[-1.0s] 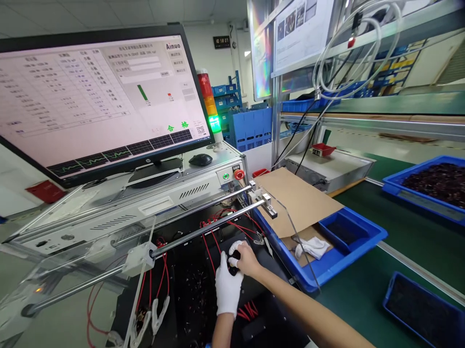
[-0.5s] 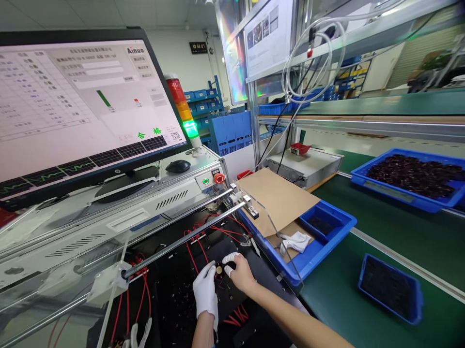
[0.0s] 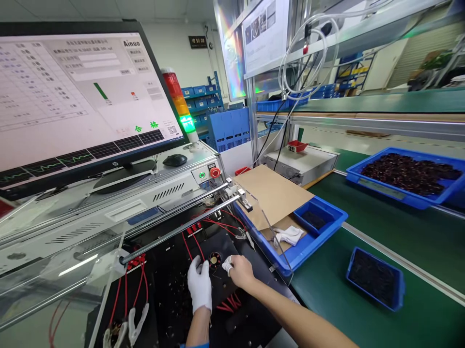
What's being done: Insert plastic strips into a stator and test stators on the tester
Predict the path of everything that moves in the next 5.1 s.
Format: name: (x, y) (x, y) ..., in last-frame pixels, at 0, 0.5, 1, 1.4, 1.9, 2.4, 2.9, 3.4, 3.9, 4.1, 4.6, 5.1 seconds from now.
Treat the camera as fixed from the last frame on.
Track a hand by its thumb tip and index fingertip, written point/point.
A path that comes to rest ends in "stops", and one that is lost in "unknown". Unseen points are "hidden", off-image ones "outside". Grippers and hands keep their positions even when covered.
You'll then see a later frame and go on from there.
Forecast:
white test clip with red leads: (240, 235) (240, 235) (237, 235) (233, 235) (235, 252) (236, 257) (222, 256) (219, 256) (209, 256) stops
white test clip with red leads: (249, 239) (249, 239) (245, 238) (242, 237) (238, 237) (244, 247) (239, 262) (237, 262) (240, 257) (241, 255) (236, 253) (235, 251)
left hand: (206, 264)/(202, 258) (229, 279)/(230, 282) (210, 274)/(209, 272) (206, 286)/(210, 274) (219, 279)/(224, 273) (223, 275)/(226, 274) (224, 271)/(226, 271) (223, 270)/(225, 269) (221, 268)/(222, 268) (220, 269)/(221, 268) (221, 269)/(222, 269) (211, 293)/(194, 278)
right hand: (226, 267)/(225, 271) (233, 253)/(231, 253) (236, 232)/(234, 218) (237, 246)/(230, 236) (240, 254)/(235, 231) (237, 258)/(239, 244) (223, 248)/(228, 247) (222, 250)/(228, 245) (235, 241)/(235, 239) (236, 255)/(237, 241) (233, 239)/(233, 234) (232, 240)/(238, 228)

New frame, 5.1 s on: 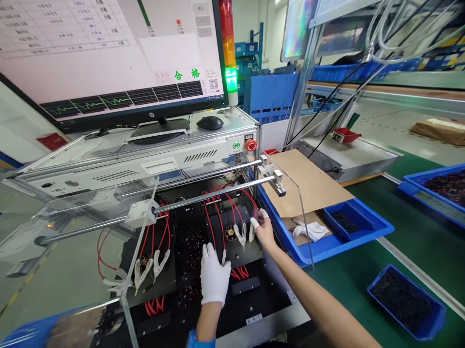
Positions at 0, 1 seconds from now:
white test clip with red leads: (223, 257) (213, 254)
left hand: (224, 258)/(211, 241) (210, 248)/(205, 242)
right hand: (254, 219)/(260, 208) (225, 253)/(226, 255)

